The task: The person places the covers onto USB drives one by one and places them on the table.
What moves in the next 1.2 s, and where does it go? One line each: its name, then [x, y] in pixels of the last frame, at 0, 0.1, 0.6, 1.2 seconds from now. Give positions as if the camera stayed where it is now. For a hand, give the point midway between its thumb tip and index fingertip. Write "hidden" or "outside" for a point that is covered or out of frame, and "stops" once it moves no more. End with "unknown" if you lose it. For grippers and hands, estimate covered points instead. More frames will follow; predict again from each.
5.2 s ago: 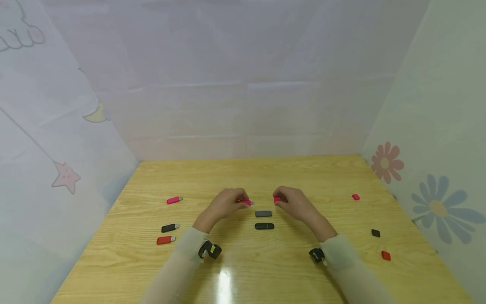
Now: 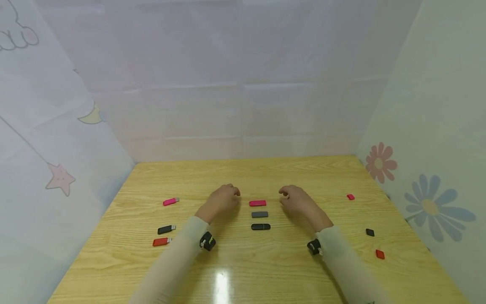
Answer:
left hand: [244, 198] [239, 199] [230, 199] [217, 200]
right hand: [285, 196] [290, 196] [303, 195] [321, 196]

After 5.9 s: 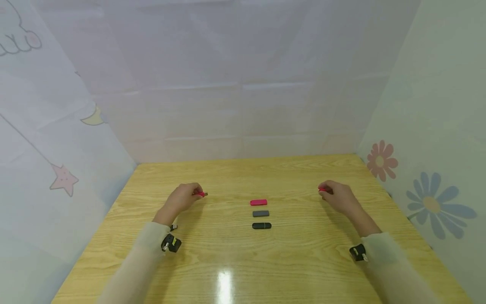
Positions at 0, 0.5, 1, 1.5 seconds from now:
pink USB drive: [200, 193] [213, 195] [222, 195] [234, 196]
pink USB cap: [322, 189] [307, 188] [298, 189] [285, 190]
left hand: [207, 197] [219, 198] [228, 198] [240, 198]
right hand: [326, 191] [310, 191] [302, 191] [289, 193]

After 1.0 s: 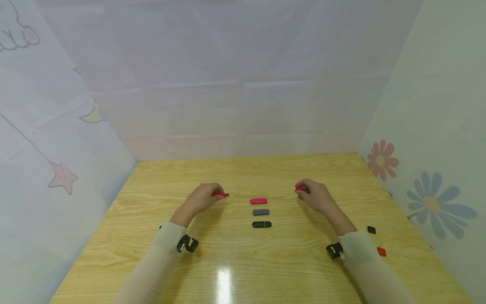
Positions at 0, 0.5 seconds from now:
pink USB drive: [222, 194] [234, 194]
pink USB cap: [298, 188] [286, 189]
left hand: [228, 197] [240, 197]
right hand: [302, 191] [289, 192]

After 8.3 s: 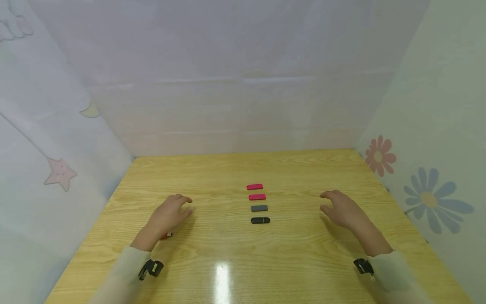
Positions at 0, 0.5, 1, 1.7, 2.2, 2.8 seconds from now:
left hand: [197, 208] [182, 214] [177, 218] [170, 220] [170, 224] [170, 225]
right hand: [326, 202] [346, 212] [357, 217] [368, 222] [371, 224] [373, 223]

